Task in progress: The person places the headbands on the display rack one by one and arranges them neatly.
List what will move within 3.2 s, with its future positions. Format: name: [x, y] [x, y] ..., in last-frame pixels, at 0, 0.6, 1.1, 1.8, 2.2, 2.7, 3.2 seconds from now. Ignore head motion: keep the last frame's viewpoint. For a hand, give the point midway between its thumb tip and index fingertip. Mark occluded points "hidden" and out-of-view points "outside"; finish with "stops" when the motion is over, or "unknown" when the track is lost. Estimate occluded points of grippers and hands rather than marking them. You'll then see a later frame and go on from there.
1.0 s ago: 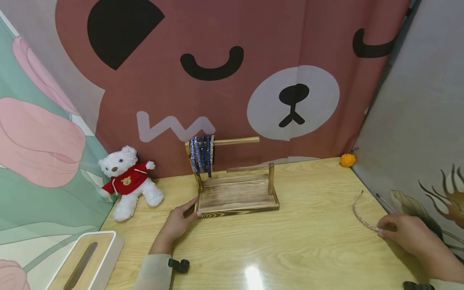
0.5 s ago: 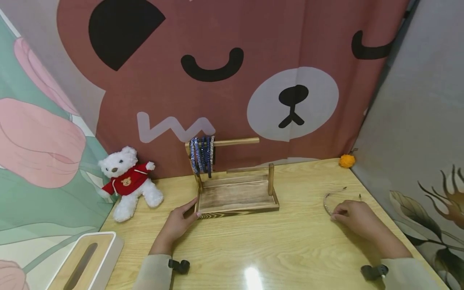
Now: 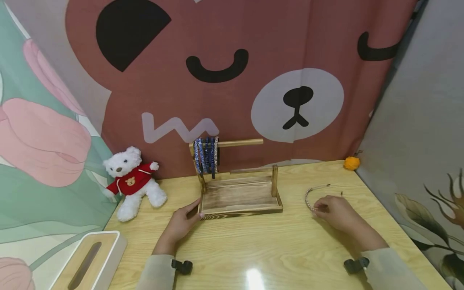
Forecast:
pale beaded headband: [307, 201] [300, 190] [303, 157] [287, 137] [259, 141] [230, 148] [224, 150]
right hand: [316, 212] [314, 204] [307, 161] [289, 141] [259, 144] [230, 152] [223, 153]

